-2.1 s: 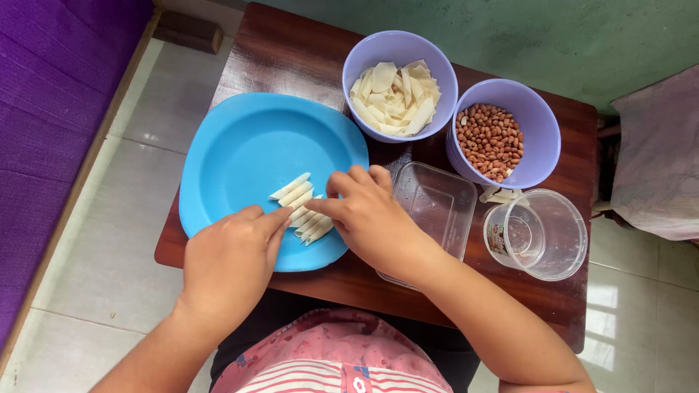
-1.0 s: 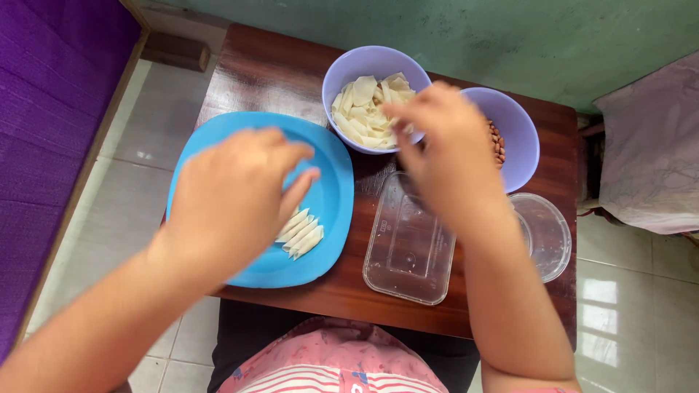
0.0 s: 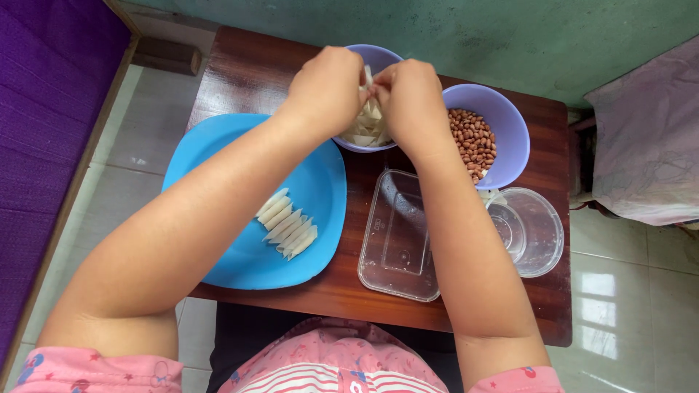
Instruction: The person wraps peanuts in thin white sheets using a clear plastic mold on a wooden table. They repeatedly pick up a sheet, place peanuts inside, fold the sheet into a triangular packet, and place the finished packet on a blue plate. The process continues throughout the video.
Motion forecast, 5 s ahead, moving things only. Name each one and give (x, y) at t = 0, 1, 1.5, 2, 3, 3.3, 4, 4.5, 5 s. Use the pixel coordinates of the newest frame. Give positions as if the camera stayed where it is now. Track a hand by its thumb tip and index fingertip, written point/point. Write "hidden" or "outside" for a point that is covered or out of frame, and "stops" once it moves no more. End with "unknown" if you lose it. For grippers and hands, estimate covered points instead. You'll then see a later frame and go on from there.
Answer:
thin white wrapper sheet: (368, 79) (429, 285) (425, 273) (436, 267) (404, 260) (404, 257) (410, 251) (421, 259) (413, 261)
left hand: (366, 93)/(359, 88) (432, 276)/(429, 261) (422, 274)/(436, 258) (434, 273)/(441, 238) (409, 274)/(412, 253) (412, 271)/(408, 241) (408, 261)/(409, 244) (429, 270)/(429, 251) (445, 94)/(448, 91)
right hand: (379, 91)/(379, 101) (434, 279)/(431, 273) (440, 270)/(440, 265) (450, 267)/(460, 252) (416, 264)/(415, 251) (414, 264)/(410, 240) (415, 269)/(411, 254) (444, 271)/(445, 254) (467, 121)/(461, 117)

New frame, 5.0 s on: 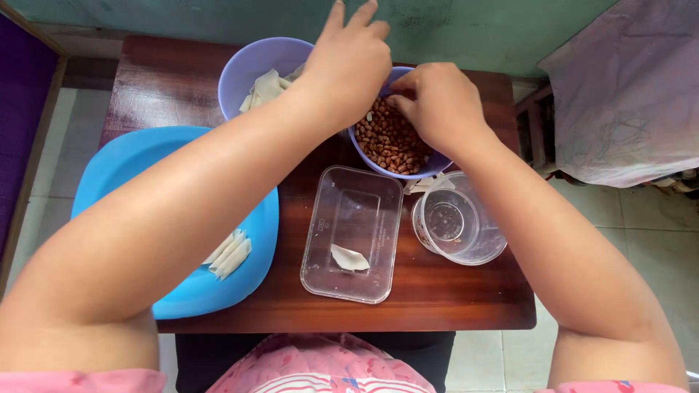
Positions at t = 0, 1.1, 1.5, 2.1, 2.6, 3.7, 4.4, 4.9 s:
pinch of peanuts: hidden (414, 136) (357, 270) (349, 256) hidden hidden hidden hidden
left hand: (368, 73)/(373, 70) (375, 61)/(382, 90) (336, 286)/(334, 277) (341, 264)/(343, 253) (344, 266)/(343, 260) (340, 263)/(339, 260) stops
right hand: (393, 99)/(388, 96) (420, 134)/(423, 137) (362, 277)/(361, 270) (352, 262)/(351, 254) (352, 261)/(352, 256) (342, 272)/(339, 259) (350, 264)/(342, 257) (345, 271)/(339, 260)

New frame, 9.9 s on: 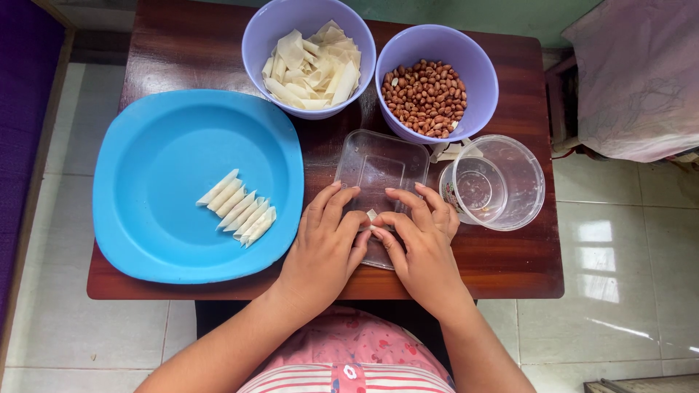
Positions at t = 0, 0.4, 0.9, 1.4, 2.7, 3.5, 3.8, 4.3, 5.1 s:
thin white wrapper sheet: (371, 219) (373, 220) (372, 221) (372, 223) (374, 226) (373, 227) (374, 229) (375, 230) (377, 234)
left hand: (367, 233)/(362, 225) (368, 230)/(364, 224) (369, 233)/(365, 225) (369, 232)/(362, 224) (368, 233)/(364, 223) (367, 231)/(366, 222) (369, 232)/(370, 220) (371, 230)/(368, 225) (375, 241)/(383, 219)

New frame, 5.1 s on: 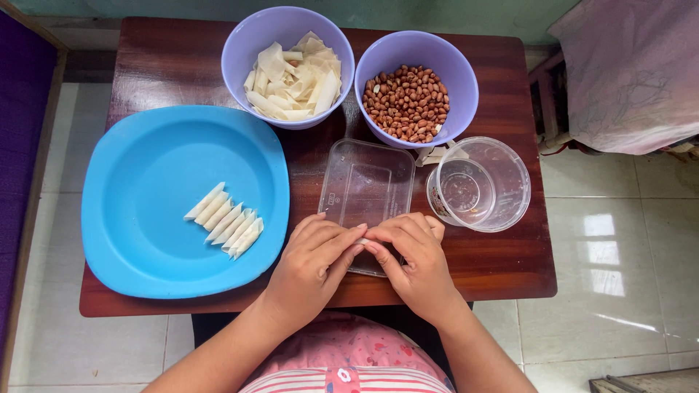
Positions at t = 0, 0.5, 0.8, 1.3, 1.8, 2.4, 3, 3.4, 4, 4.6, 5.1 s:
thin white wrapper sheet: (362, 241) (359, 243) (357, 246) (370, 254) (364, 271) (305, 295) (161, 206) (182, 201) (185, 202) stops
left hand: (359, 248)/(366, 227) (356, 247)/(362, 226) (360, 250)/(360, 223) (368, 266)/(372, 244) (363, 279)/(368, 267) (303, 304)/(307, 288) (152, 213)/(163, 196) (170, 205)/(175, 198) (173, 209)/(178, 201) stops
right hand: (369, 244)/(365, 239) (365, 248)/(365, 241) (366, 251)/(365, 244) (375, 258)/(375, 250) (370, 275)/(366, 265) (307, 300)/(308, 294) (172, 207)/(171, 202) (185, 192)/(184, 190) (192, 194)/(189, 190) stops

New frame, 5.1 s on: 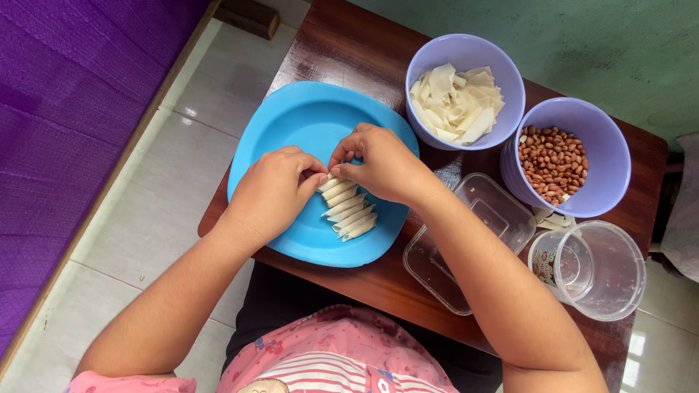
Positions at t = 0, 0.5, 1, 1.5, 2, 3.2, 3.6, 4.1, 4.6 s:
thin white wrapper sheet: hidden hidden hidden (470, 104) (498, 162) (481, 277) (483, 278) (484, 280) (479, 272)
left hand: (317, 175)/(321, 173) (316, 173)/(321, 171) (336, 172)/(336, 164) (460, 106)/(445, 107) (490, 198)/(498, 180) (467, 266)/(479, 263) (467, 269)/(491, 266) (475, 278)/(488, 256) (468, 269)/(475, 256)
right hand: (337, 170)/(333, 168) (336, 167)/(331, 166) (362, 165)/(354, 146) (488, 113)/(472, 103) (478, 171)/(482, 155) (481, 292)/(482, 290) (481, 294)/(482, 294) (479, 305)/(478, 306) (476, 289)/(474, 286)

